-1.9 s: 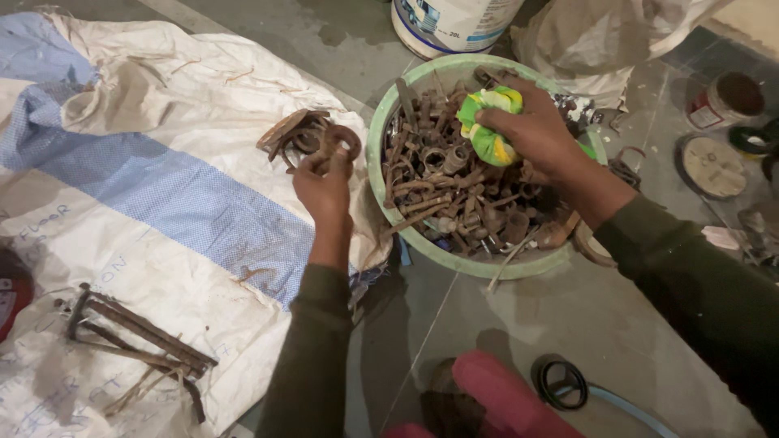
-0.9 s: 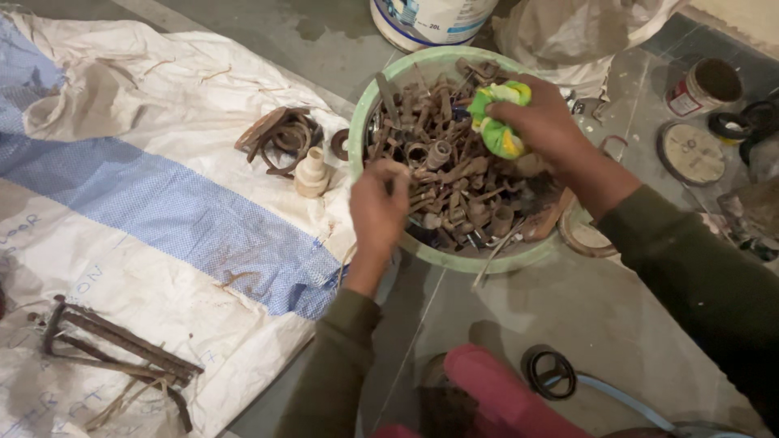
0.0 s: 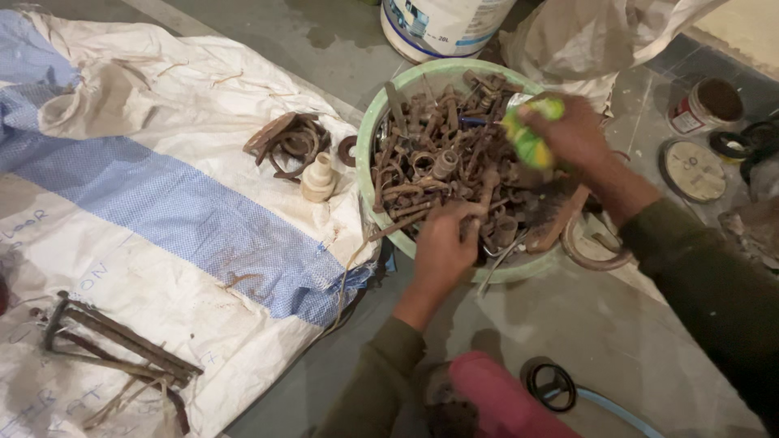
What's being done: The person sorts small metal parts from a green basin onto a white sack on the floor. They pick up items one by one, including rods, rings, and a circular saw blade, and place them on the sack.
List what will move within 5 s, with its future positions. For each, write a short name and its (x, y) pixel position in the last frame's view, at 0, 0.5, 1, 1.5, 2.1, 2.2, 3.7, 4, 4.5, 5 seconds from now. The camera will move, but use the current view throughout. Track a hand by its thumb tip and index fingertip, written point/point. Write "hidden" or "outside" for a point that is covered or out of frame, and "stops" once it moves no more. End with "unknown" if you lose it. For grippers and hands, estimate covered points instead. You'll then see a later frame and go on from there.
green and yellow cloth: (531, 131) (555, 148) (493, 149) (579, 20) (461, 108) (412, 179) (406, 87) (351, 191) (389, 162) (424, 96)
long thin rusty rod: hidden hidden hidden (499, 95) (407, 127) (403, 117) (385, 146) (356, 120) (384, 124) (395, 150)
left hand: (474, 220)/(478, 210) (397, 218)/(398, 215) (492, 227)/(491, 227) (445, 185)/(439, 180) (403, 192)/(415, 195) (395, 200)/(409, 204) (369, 208)/(377, 206) (351, 207)/(350, 193) (361, 210)/(367, 204) (354, 216)/(354, 206)
right hand: (527, 114)/(528, 115) (543, 118)/(534, 132) (476, 130)/(477, 133) outside (457, 94)/(475, 66) (412, 179)/(411, 141) (402, 91)/(394, 60) (364, 203)/(342, 181) (398, 179)/(374, 145) (423, 107)/(411, 76)

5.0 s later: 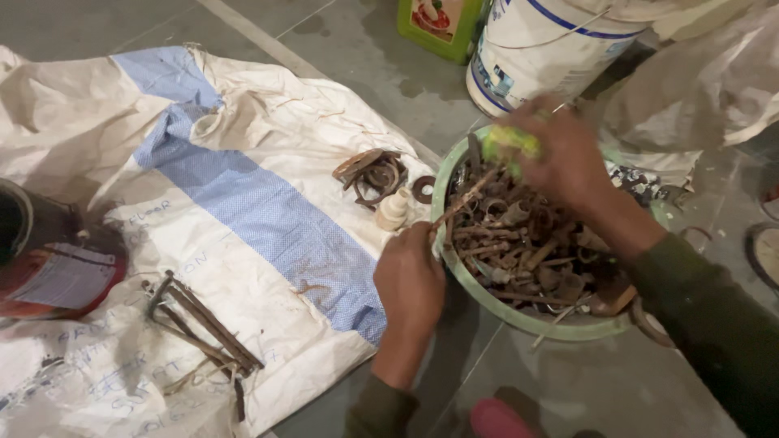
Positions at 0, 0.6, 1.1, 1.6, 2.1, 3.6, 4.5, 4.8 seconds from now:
green and yellow cloth: (509, 145) (477, 197) (453, 214) (451, 199) (457, 169) (489, 108) (304, 218) (237, 279)
long thin rusty rod: (477, 186) (473, 142) (443, 142) (435, 151) (441, 143) (452, 170) (261, 187) (193, 269)
left hand: (431, 239)/(432, 229) (456, 220)/(457, 203) (429, 220)/(435, 213) (413, 216)/(414, 207) (414, 210)/(430, 217) (419, 223)/(441, 245) (291, 245)/(305, 230) (236, 302)/(242, 294)
right hand: (506, 154)/(499, 126) (461, 167)/(461, 168) (463, 181)/(442, 184) (456, 205)/(453, 175) (464, 180)/(452, 149) (480, 122)/(478, 94) (293, 229)/(293, 208) (229, 290)/(234, 277)

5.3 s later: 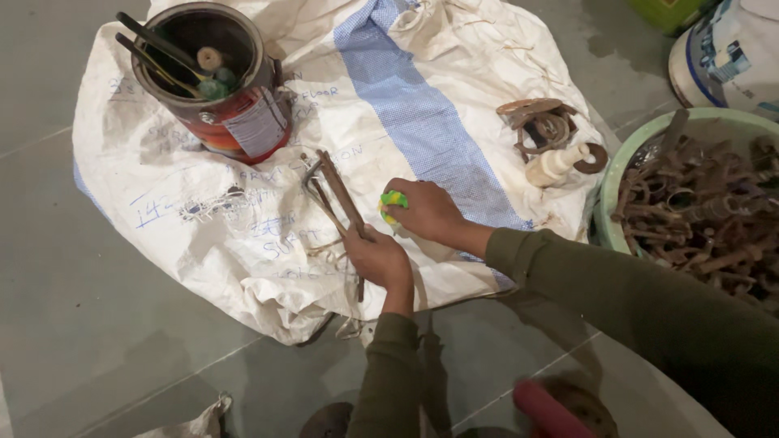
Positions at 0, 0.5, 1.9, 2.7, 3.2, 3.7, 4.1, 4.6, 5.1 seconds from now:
green and yellow cloth: (393, 204) (414, 196) (674, 134) (677, 132) outside (778, 164) (744, 154) (700, 146) (704, 150)
beige valve fitting with metal prongs: hidden hidden hidden hidden (713, 135) (690, 166) (658, 170) (585, 143) (529, 98)
left hand: (366, 226)/(354, 221) (403, 206)/(390, 187) (631, 184)/(633, 176) (641, 195)/(643, 185) (637, 189)/(640, 184) (676, 205)/(640, 169) (648, 198)/(628, 180) (576, 169)/(561, 162) (542, 102)/(517, 105)
right hand: (384, 210)/(389, 201) (411, 205)/(410, 190) (671, 122)/(688, 126) (680, 126)/(693, 127) outside outside (753, 113)/(737, 116) (711, 105)/(683, 104) (711, 116)/(703, 115)

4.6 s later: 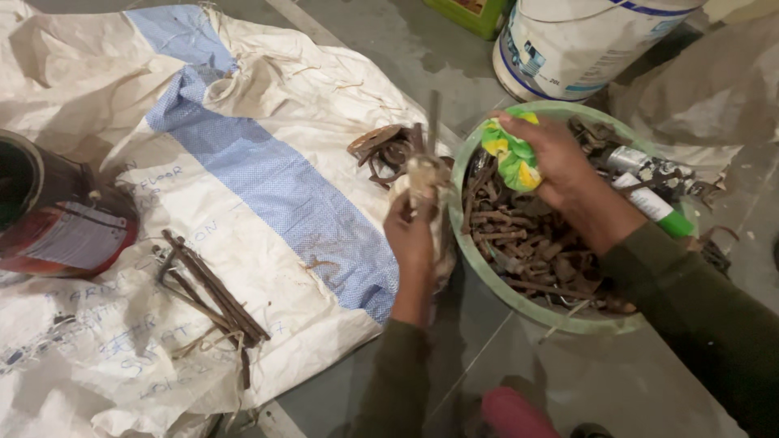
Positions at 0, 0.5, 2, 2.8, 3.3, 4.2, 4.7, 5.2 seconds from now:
green and yellow cloth: (511, 152) (522, 151) (609, 151) (591, 167) (586, 166) (485, 197) (502, 178) (510, 172)
beige valve fitting with metal prongs: (424, 168) (368, 133) (340, 112) stops
large rusty metal ring: hidden hidden hidden (494, 212) (504, 188) (469, 168) (395, 147) (402, 140)
left hand: (426, 193)/(416, 186) (383, 133)/(364, 139) (491, 220)/(492, 196) (503, 212)/(499, 203) (502, 187)/(484, 181) (460, 157)/(471, 158) (389, 144)/(386, 145) (400, 143)/(389, 139)
right hand: (504, 117)/(488, 117) (515, 121)/(511, 120) (612, 117)/(599, 120) (579, 151)/(581, 155) (572, 149)/(573, 156) (481, 203)/(475, 182) (488, 176)/(493, 165) (494, 165)/(500, 152)

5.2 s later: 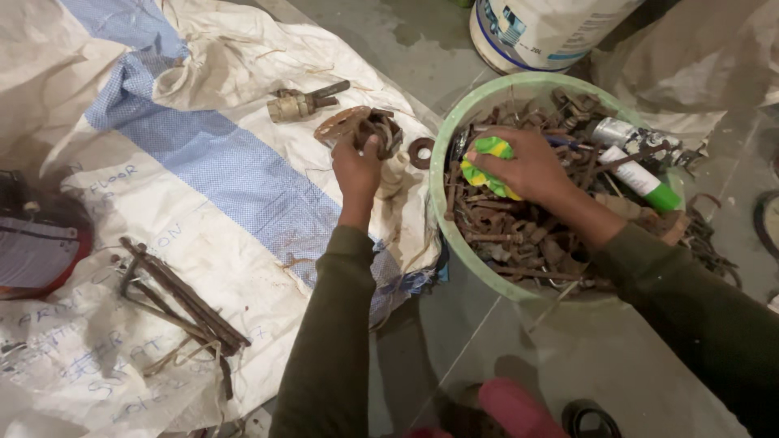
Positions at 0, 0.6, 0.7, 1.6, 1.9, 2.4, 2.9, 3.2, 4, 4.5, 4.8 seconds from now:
green and yellow cloth: (489, 167) (518, 147) (530, 139) (609, 160) (607, 138) (584, 148) (572, 146) (474, 198) (528, 135) (535, 139) (470, 192)
short rusty metal bar: hidden hidden hidden hidden hidden hidden (467, 164) (470, 166) (479, 170) (483, 173) hidden
left hand: (373, 138)/(362, 134) (443, 169)/(455, 138) (480, 179)/(497, 166) (490, 213)/(490, 202) (518, 251)/(519, 226) (528, 263)/(525, 262) (469, 187)/(478, 180) (454, 197)/(465, 184) (451, 199)/(459, 213) (454, 202)/(461, 205) (461, 202)/(463, 193)
right hand: (472, 161)/(478, 145) (506, 127)/(505, 123) (524, 114)/(516, 110) (604, 126)/(609, 136) (592, 131)/(613, 119) (574, 130)/(586, 121) (581, 117)/(570, 114) (479, 222)/(468, 188) (524, 147)/(527, 109) (534, 149)/(539, 114) (477, 212)/(464, 183)

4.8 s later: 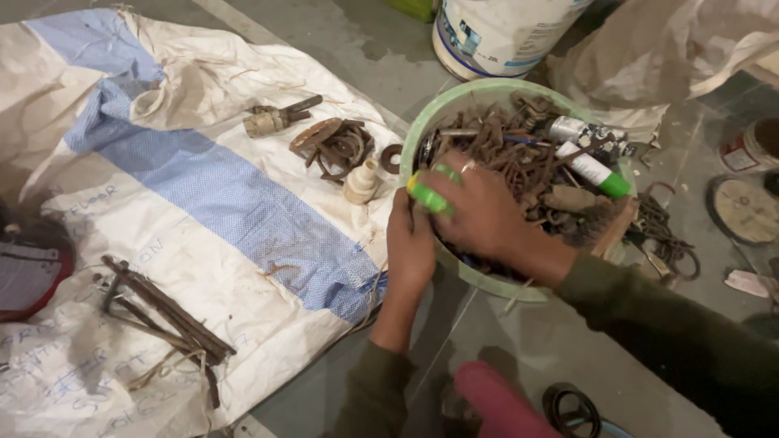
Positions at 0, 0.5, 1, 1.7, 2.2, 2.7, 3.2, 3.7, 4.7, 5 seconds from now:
green and yellow cloth: (432, 190) (434, 182) (438, 188) (499, 128) (495, 129) (489, 141) (482, 151) (488, 180) (492, 202) (551, 150)
short rusty metal bar: hidden hidden hidden (451, 175) (442, 169) (440, 169) (443, 171) (465, 177) (485, 181) (492, 182)
left hand: (424, 200)/(426, 192) (426, 212)/(422, 194) (421, 198)/(432, 204) (421, 200)/(445, 211) (418, 192)/(438, 208) (426, 198)/(447, 218) (425, 201)/(445, 224) (450, 200)/(466, 222) (483, 209)/(477, 204) (474, 209)/(466, 213)
right hand: (441, 209)/(426, 181) (440, 203)/(431, 173) (448, 202)/(435, 177) (496, 148)/(495, 107) (493, 146)/(492, 114) (493, 158)/(485, 127) (483, 171)/(482, 130) (493, 199)/(490, 166) (496, 221)/(496, 188) (542, 166)/(554, 133)

